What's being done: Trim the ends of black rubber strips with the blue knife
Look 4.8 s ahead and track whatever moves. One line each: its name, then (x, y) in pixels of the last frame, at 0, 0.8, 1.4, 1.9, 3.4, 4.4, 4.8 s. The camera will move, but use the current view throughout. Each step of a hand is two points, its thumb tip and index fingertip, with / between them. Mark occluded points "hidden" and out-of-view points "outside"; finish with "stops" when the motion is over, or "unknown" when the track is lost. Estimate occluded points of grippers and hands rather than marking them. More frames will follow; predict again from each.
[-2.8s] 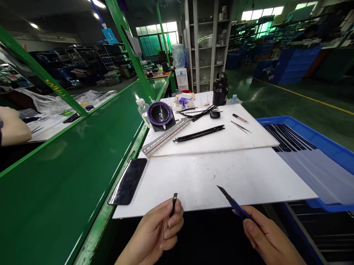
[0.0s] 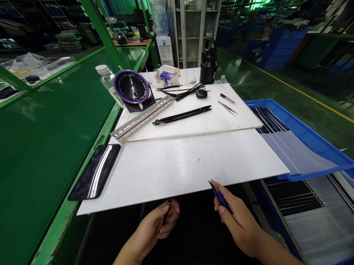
blue utility knife: (221, 199) (191, 202) (190, 200) (192, 200) stops
black rubber strip: (166, 213) (167, 219) (167, 223) stops
left hand: (171, 203)/(178, 213) (172, 199)/(178, 209) (176, 193)/(178, 208) (177, 193)/(177, 209) stops
right hand: (220, 204)/(210, 181) (199, 211)/(180, 193) (199, 209)/(179, 192) (200, 210)/(181, 192) (199, 212)/(180, 193) stops

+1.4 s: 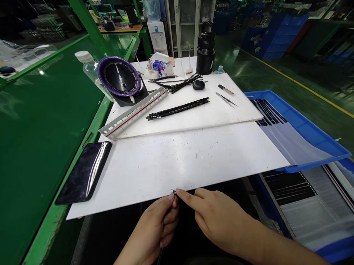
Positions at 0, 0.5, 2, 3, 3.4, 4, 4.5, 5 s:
blue utility knife: (188, 199) (190, 198) (190, 200) (192, 200) (191, 200) (197, 198) (189, 199) (189, 198)
black rubber strip: (164, 225) (165, 225) (163, 228) (165, 227) (164, 227) (161, 231) (159, 225) (160, 224)
left hand: (173, 192)/(175, 207) (174, 192)/(175, 208) (177, 194)/(172, 208) (177, 194)/(174, 208) (176, 192)/(173, 209) (170, 203)/(177, 210) (171, 195)/(171, 210) (173, 194)/(171, 210)
right hand: (197, 208)/(176, 191) (198, 208)/(178, 191) (198, 211)/(177, 191) (198, 211)/(179, 191) (197, 213)/(178, 193) (204, 210)/(184, 188) (193, 211)/(174, 191) (194, 210)/(175, 190)

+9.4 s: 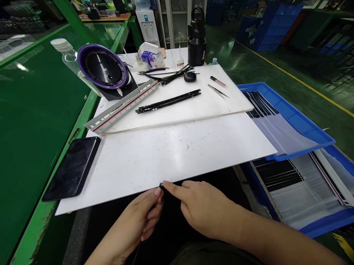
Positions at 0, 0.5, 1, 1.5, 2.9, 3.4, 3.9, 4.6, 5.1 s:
black rubber strip: (149, 216) (148, 216) (148, 217) (148, 217) (153, 222) (154, 220) (153, 221) (147, 217) (151, 216)
right hand: (183, 200)/(164, 184) (185, 200)/(165, 183) (184, 200)/(165, 182) (185, 201)/(166, 183) (179, 208)/(164, 182) (181, 206)/(164, 183) (180, 207)/(163, 183) (186, 200)/(168, 180) (182, 202)/(164, 182)

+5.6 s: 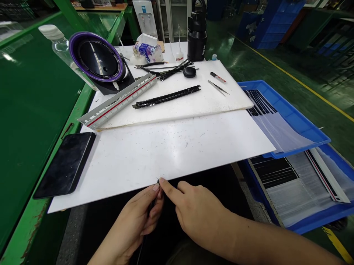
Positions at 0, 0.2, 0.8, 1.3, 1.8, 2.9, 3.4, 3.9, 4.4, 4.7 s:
blue utility knife: (174, 191) (175, 191) (191, 187) (180, 186) (178, 186) (178, 186) (177, 188) (178, 187) (199, 163) (200, 142)
black rubber strip: (148, 217) (149, 218) (140, 219) (144, 214) (143, 214) (143, 215) (143, 214) (143, 214) (140, 219) (141, 220)
left hand: (162, 182)/(161, 199) (161, 183)/(161, 200) (151, 189)/(160, 198) (156, 185)/(156, 201) (158, 184)/(156, 202) (158, 186)/(156, 202) (159, 184)/(157, 200) (160, 185)/(157, 201) (155, 192)/(158, 200) (151, 187)/(164, 194)
right hand: (178, 203)/(160, 179) (179, 203)/(162, 180) (198, 196)/(176, 173) (187, 195)/(164, 177) (182, 197)/(161, 179) (185, 197)/(163, 178) (183, 199)/(161, 180) (183, 199)/(161, 181) (202, 178)/(185, 148) (206, 150)/(185, 136)

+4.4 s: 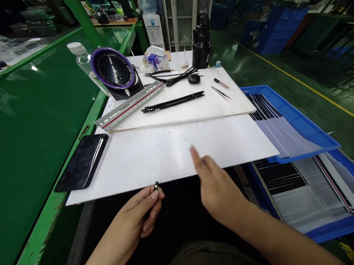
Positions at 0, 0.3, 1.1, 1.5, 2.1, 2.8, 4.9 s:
blue utility knife: (202, 164) (204, 144) stops
black rubber strip: (147, 213) (149, 214) (178, 188) (218, 168) (205, 163) (157, 143) (158, 166)
grey model train shell with red stripe: (130, 106) (130, 106) (130, 106) (130, 106) (122, 125) (158, 142) (161, 161)
left hand: (161, 189)/(164, 198) (157, 184)/(169, 192) (172, 200)/(179, 184) (98, 131)/(88, 116) (60, 182)/(72, 159) (72, 219)/(90, 178) (113, 204)/(122, 183)
right hand: (206, 178)/(189, 149) (209, 152)/(189, 139) (177, 182)/(177, 183) (263, 146)/(261, 141) (286, 106)/(283, 106) (254, 71)/(255, 75) (208, 98)/(204, 100)

